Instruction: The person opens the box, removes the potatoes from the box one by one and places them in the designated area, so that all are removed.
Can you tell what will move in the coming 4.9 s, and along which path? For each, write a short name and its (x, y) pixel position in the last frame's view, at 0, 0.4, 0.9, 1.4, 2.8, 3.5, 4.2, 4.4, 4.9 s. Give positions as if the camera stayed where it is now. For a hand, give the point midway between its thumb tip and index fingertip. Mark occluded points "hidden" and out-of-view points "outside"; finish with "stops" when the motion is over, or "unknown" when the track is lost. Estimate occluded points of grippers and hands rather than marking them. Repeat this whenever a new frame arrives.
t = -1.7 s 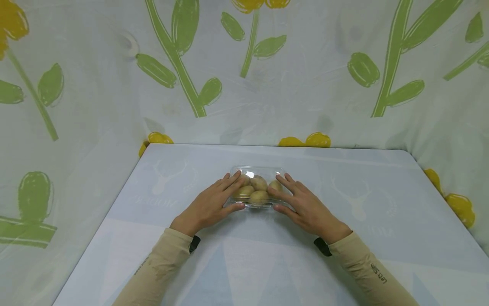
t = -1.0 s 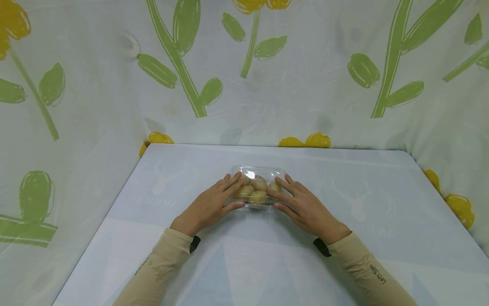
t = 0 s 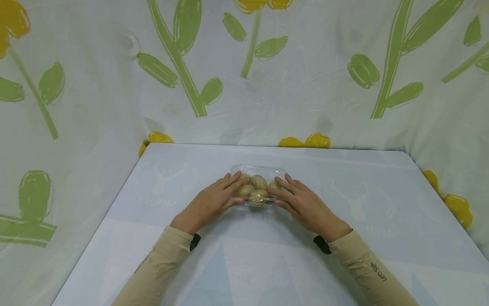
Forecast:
clear plastic clamshell box: (258, 187) (258, 187) (259, 187) (258, 187) (258, 186) (258, 181) (258, 175) stops
left hand: (241, 191) (241, 191) (242, 192) (242, 191) (234, 175) (231, 151) (233, 142) (232, 146) (234, 155)
right hand: (271, 198) (272, 199) (272, 200) (271, 200) (283, 180) (288, 158) (289, 141) (289, 142) (289, 149)

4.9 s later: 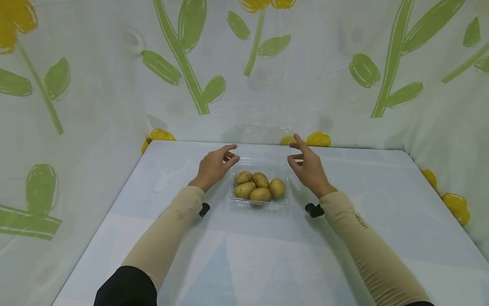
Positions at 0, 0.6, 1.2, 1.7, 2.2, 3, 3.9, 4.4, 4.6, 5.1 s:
left hand: (236, 152) (236, 158) (235, 161) (236, 165) (236, 165) (233, 171) (237, 187) (237, 188) unknown
right hand: (290, 146) (286, 158) (284, 162) (283, 166) (282, 166) (287, 171) (282, 170) (272, 181) (271, 184) (270, 190)

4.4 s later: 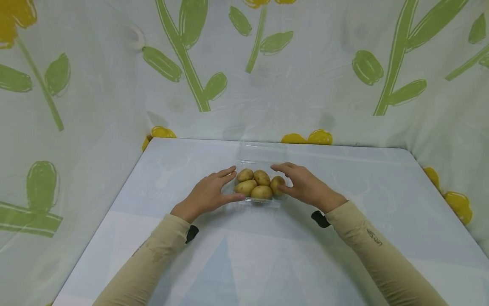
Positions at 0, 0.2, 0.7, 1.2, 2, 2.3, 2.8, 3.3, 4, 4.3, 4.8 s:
yellow potato: (277, 184) (277, 184) (275, 185) (276, 185) (277, 178) (280, 174) (286, 169) (299, 163) (308, 169) (308, 173) (308, 176)
right hand: (274, 179) (272, 182) (272, 188) (271, 189) (269, 180) (273, 177) (281, 171) (295, 165) (303, 169) (304, 173) (302, 175)

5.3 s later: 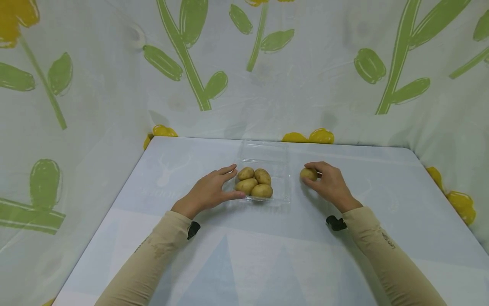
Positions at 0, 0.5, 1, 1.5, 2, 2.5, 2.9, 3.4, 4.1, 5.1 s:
right hand: (304, 173) (307, 174) (308, 175) (308, 174) (308, 171) (300, 166) (292, 165) (283, 165) (273, 168) (262, 173)

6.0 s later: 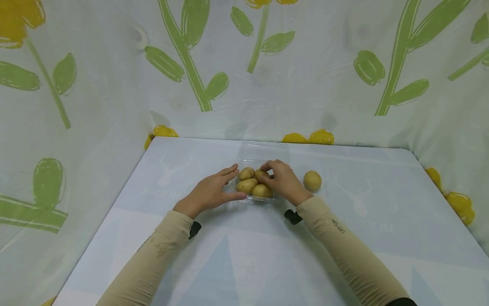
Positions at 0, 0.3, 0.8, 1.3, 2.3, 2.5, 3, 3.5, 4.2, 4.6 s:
yellow potato: (262, 176) (262, 176) (262, 176) (263, 176) (263, 171) (263, 170) (270, 164) (279, 159) (302, 159) (319, 158)
right hand: (258, 174) (258, 173) (258, 172) (258, 172) (258, 169) (258, 168) (265, 162) (276, 158) (300, 158) (318, 157)

